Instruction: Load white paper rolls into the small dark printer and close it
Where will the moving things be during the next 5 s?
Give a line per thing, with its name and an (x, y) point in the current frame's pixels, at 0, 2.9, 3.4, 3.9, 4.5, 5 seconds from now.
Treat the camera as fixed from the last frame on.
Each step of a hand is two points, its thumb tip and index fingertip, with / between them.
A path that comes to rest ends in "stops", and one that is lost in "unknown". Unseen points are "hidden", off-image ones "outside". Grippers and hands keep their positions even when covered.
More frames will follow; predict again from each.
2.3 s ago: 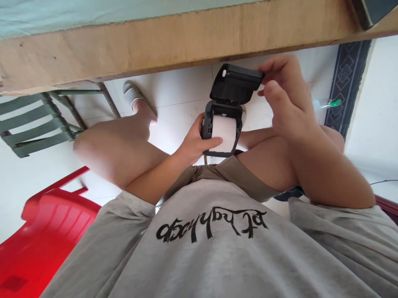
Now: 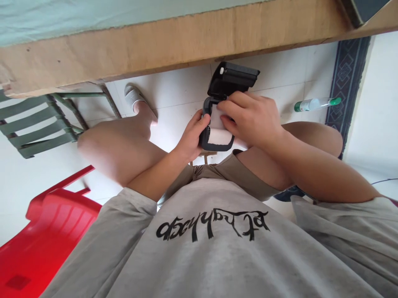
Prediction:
small dark portable printer: (218, 124) (204, 129) (215, 123) (215, 120) (216, 121) (217, 125)
white paper roll: hidden hidden (233, 107) (239, 115) (235, 115) (220, 114)
left hand: (209, 110)/(213, 112) (189, 114)/(199, 120) (201, 104)/(209, 112) (203, 103)/(210, 110) (207, 106)/(210, 111) (212, 113)/(209, 113)

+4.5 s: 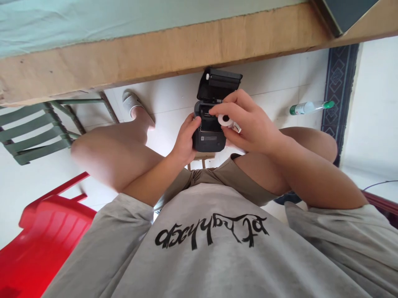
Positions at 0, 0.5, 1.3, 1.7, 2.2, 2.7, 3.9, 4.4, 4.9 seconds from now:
white paper roll: (228, 121) (214, 120) (213, 132) (210, 146) (205, 143) (207, 139) (210, 144) (206, 145) (213, 130)
left hand: (200, 112)/(204, 116) (204, 119)/(203, 118) (215, 136)/(205, 120) (209, 132)/(204, 118) (202, 124)/(198, 113) (179, 105)/(198, 115) (190, 116)/(198, 123) (189, 116)/(196, 123) (200, 119)/(204, 126)
right hand: (226, 124)/(207, 112) (218, 119)/(219, 119) unknown

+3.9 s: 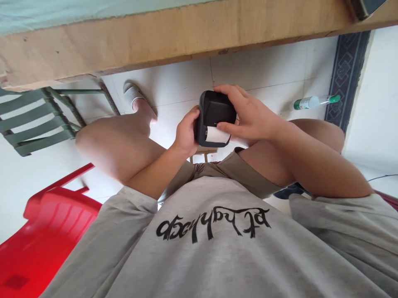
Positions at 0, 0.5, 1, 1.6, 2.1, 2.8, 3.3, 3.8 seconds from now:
small dark portable printer: (215, 118) (215, 120) (218, 123) (214, 124) (214, 121) (203, 126) stops
white paper roll: (217, 135) (214, 136) (222, 120) (218, 125) (264, 65) outside outside outside
left hand: (198, 106)/(205, 113) (196, 106)/(204, 113) (209, 108)/(211, 116) (209, 111)/(208, 116) (203, 106)/(207, 115) (190, 113)/(199, 118) (192, 115)/(199, 121) (194, 111)/(199, 120)
right hand: (218, 127)/(211, 92) (217, 131)/(210, 92) (243, 85)/(233, 93) (223, 123)/(217, 113) (231, 83)/(243, 75) outside unknown

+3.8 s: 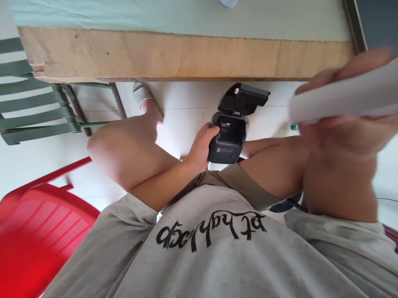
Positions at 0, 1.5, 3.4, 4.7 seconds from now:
small dark portable printer: (228, 137) (240, 138) (232, 134) (227, 135)
white paper roll: hidden (237, 152) (231, 147) (228, 145)
left hand: (221, 123)/(219, 130) (245, 146)/(232, 127) (228, 119)/(226, 124) (210, 117)/(220, 120)

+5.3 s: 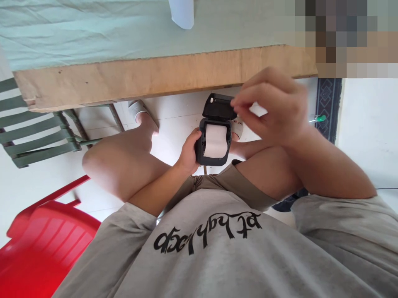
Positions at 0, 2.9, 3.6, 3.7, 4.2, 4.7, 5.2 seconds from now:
small dark portable printer: (215, 139) (204, 140) (214, 140) (214, 140) (213, 136) (218, 139) (215, 140)
white paper roll: hidden (217, 56) (219, 126) (217, 128) (213, 138) (219, 141) (216, 156)
left hand: (201, 130)/(206, 133) (190, 129)/(199, 134) (206, 128)/(208, 132) (204, 127)/(208, 131) (212, 135)/(208, 130) (221, 144)/(212, 132) (216, 139)/(210, 130)
right hand: (237, 106)/(222, 106) (240, 37)/(211, 33) (218, 133)/(216, 123) (215, 133)/(217, 127) (212, 159)/(219, 153) (239, 106)/(239, 100) (216, 142)/(211, 120)

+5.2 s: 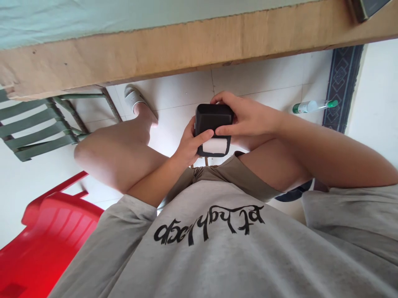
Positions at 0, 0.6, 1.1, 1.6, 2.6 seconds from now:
white paper roll: (215, 146) (211, 140) (214, 140) (212, 142) (211, 125)
left hand: (213, 127)/(208, 119) (197, 114)/(202, 117) (187, 106)/(202, 116) (192, 110)/(200, 117) (204, 114)/(203, 123)
right hand: (214, 131)/(209, 107) (209, 126)/(203, 103) (213, 126)/(202, 100) (214, 136)/(200, 100) (220, 121)/(219, 124)

